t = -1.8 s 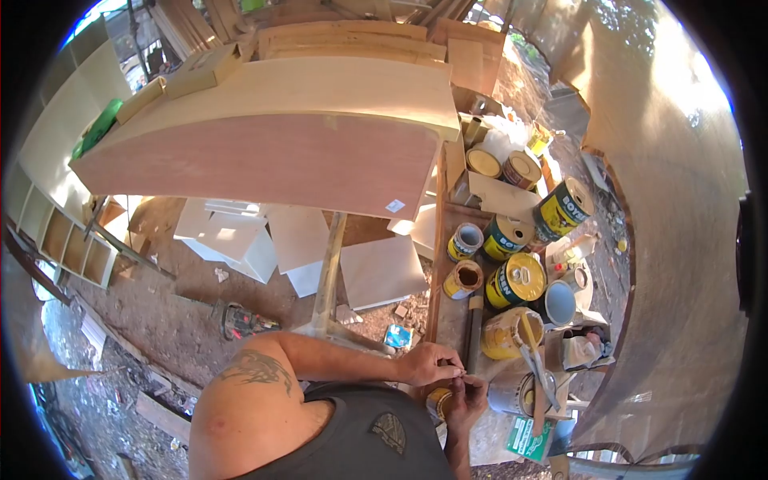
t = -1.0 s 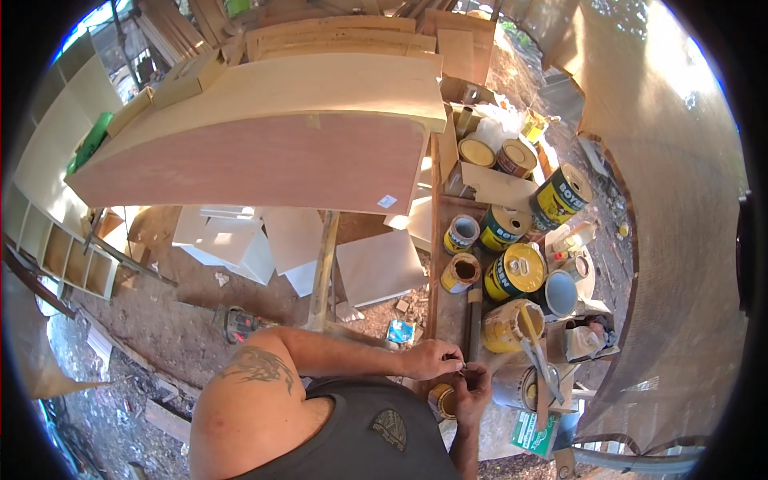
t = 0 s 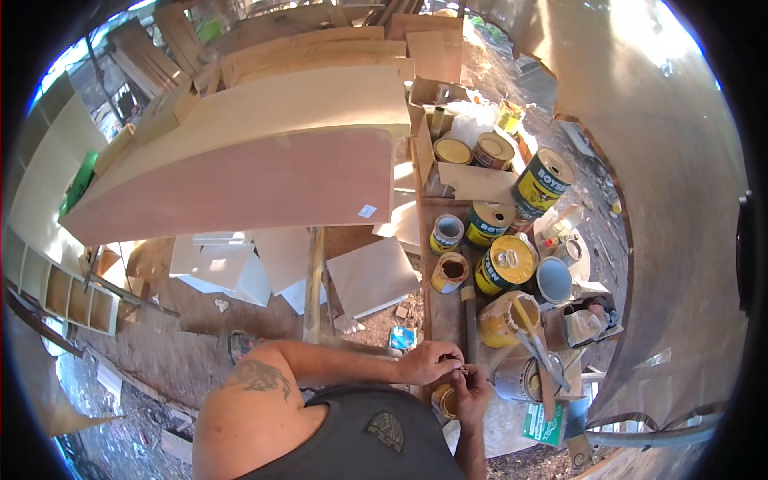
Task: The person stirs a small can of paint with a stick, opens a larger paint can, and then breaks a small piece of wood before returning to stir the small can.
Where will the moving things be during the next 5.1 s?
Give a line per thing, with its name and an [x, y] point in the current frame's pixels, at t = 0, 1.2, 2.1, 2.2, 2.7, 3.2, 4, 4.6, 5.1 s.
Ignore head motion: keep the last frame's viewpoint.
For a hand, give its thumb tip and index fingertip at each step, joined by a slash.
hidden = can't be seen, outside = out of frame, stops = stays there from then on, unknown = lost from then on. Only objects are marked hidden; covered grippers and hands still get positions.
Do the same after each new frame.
small sliver of wood: [462, 368] [453, 365] [454, 359] [456, 356] [468, 346] [451, 330] hidden hidden hidden
left hand: [456, 365]/[459, 361] [445, 367]/[449, 362] [446, 344]/[445, 342] [422, 305]/[420, 304] [440, 327]/[441, 324] [446, 331]/[448, 332] [416, 315]/[411, 322] [419, 308]/[415, 311] [420, 311]/[426, 305]
right hand: [457, 372]/[457, 372] [454, 367]/[450, 373] [462, 358]/[455, 364] [489, 365]/[481, 367] [472, 349]/[466, 348] [455, 331]/[455, 330] [515, 234]/[514, 231] [510, 235]/[508, 232] [521, 257]/[525, 247]

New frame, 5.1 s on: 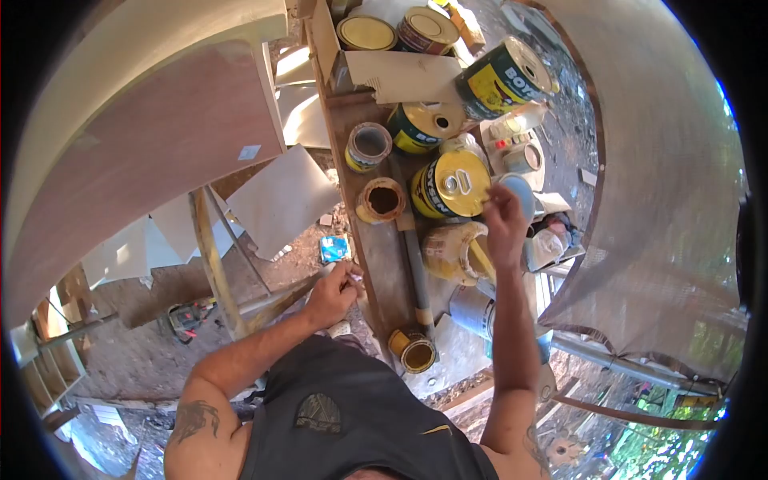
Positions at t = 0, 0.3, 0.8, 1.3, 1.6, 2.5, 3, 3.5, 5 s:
small sliver of wood: hidden [400, 298] [428, 334] [424, 344] [425, 339] [429, 355] [427, 355] [426, 351] [448, 333]
left hand: [355, 286]/[360, 273] [392, 285]/[399, 261] [419, 340]/[435, 326] [420, 344]/[421, 336] [418, 340]/[421, 334] [420, 351]/[434, 344] [418, 351]/[425, 343] [418, 351]/[424, 335] [321, 274]/[314, 270]
right hand: [487, 203]/[492, 187] [410, 305]/[406, 297] [438, 334]/[425, 329] [428, 352]/[423, 340] [425, 345]/[423, 336] [439, 356]/[439, 349] [435, 356]/[436, 349] [429, 356]/[429, 350] [451, 339]/[439, 333]

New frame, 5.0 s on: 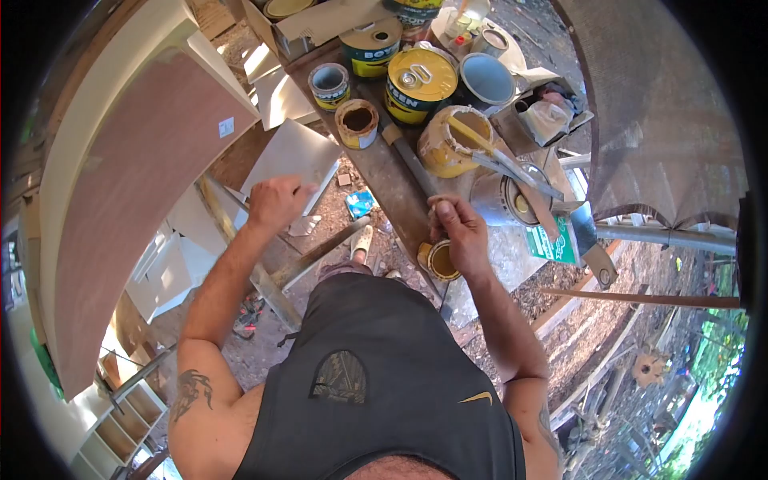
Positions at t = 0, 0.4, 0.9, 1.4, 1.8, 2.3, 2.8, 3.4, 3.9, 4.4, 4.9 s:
small sliver of wood: [438, 199] [408, 212] [418, 211] [418, 213] [420, 208] [419, 205] [402, 202] [387, 177] hidden hidden hidden
left hand: [303, 188]/[297, 188] [390, 211]/[394, 208] [408, 209]/[415, 216] [413, 208]/[412, 215] [413, 208]/[410, 207] [413, 204]/[411, 215] [396, 196]/[392, 200] [382, 177]/[377, 175] [380, 169]/[383, 166] [363, 193]/[363, 190] [371, 191]/[371, 188]
right hand: [442, 203]/[430, 204] [415, 215]/[418, 210] [427, 218]/[423, 216] [419, 215]/[420, 206] [422, 211]/[423, 208] [423, 218]/[421, 208] [401, 208]/[405, 204] [390, 178]/[395, 185] [452, 91]/[449, 87] [456, 98]/[442, 92] [449, 101]/[445, 95]

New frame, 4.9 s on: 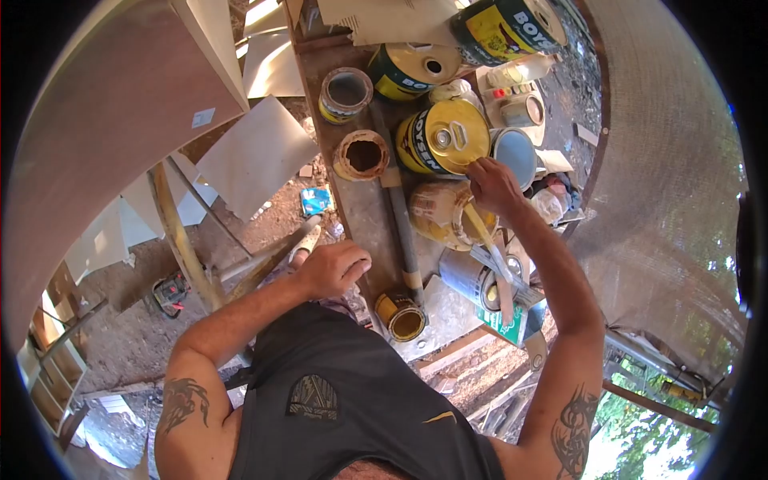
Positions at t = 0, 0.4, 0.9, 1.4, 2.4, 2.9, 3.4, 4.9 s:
flat stirring stick with yellow-painted end: [488, 241] [488, 241] [488, 241] [488, 241] [505, 341] [451, 382] [427, 339] [419, 346]
left hand: [364, 266]/[364, 262] [366, 271]/[368, 265] [359, 300]/[360, 293] [385, 347]/[385, 339] [382, 336]/[403, 307] [393, 345]/[420, 308] stops
right hand: [474, 180]/[475, 175] [474, 179]/[471, 171] [544, 293]/[545, 285] [505, 317]/[512, 312] [501, 384]/[504, 369] [460, 394]/[464, 385] [424, 342]/[428, 336] [416, 348]/[418, 343]

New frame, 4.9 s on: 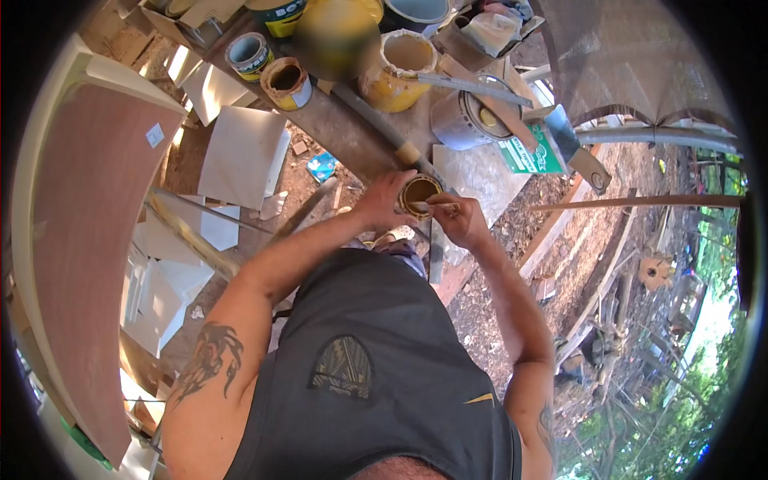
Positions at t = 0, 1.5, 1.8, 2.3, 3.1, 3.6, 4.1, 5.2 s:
flat stirring stick with yellow-painted end: [437, 206] [438, 204] [442, 198] stops
right hand: [433, 209]/[431, 202] [440, 207]/[439, 201] stops

